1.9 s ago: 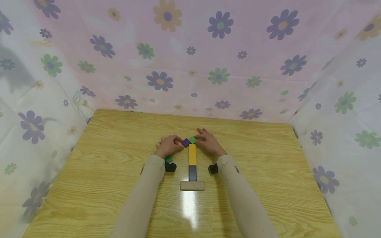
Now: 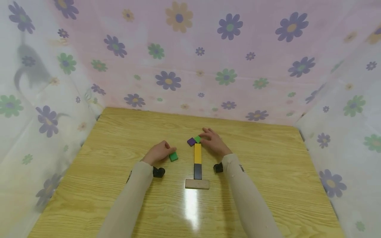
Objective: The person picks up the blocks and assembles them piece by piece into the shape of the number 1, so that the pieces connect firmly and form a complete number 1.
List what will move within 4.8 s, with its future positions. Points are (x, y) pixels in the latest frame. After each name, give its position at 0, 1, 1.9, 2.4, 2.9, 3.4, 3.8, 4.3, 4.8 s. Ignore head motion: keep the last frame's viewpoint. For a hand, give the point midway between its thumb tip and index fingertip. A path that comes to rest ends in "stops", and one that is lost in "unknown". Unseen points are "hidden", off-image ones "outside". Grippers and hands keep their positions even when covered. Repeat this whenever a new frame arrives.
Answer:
dark green cube block: (173, 157) (176, 157) (179, 156) (181, 156) (182, 155) (183, 154) (185, 153) (185, 151) (186, 150)
left hand: (175, 150) (179, 159) (181, 158) (181, 158) (183, 156) (184, 155) (185, 154) (186, 153) (187, 152)

